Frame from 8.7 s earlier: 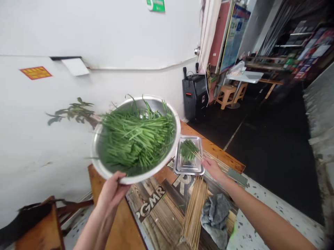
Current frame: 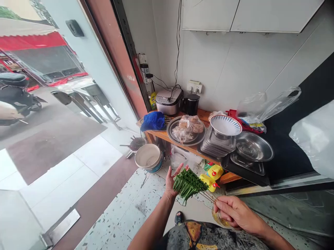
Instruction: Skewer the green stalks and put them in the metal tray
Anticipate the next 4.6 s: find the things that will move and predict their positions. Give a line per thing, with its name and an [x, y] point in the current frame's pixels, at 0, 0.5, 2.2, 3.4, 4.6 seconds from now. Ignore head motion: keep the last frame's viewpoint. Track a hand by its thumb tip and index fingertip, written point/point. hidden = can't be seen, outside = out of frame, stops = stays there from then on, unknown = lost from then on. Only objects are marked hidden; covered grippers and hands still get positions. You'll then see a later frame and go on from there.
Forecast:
bunch of skewered green stalks: [190, 185] [195, 138] [168, 100] [157, 115] hidden
left hand: [171, 166]/[183, 164] [158, 130]/[159, 131] unknown
right hand: [216, 200]/[215, 212] [208, 147]/[207, 157] [174, 102]/[174, 110] [165, 112]/[167, 114] [164, 114]/[165, 115]

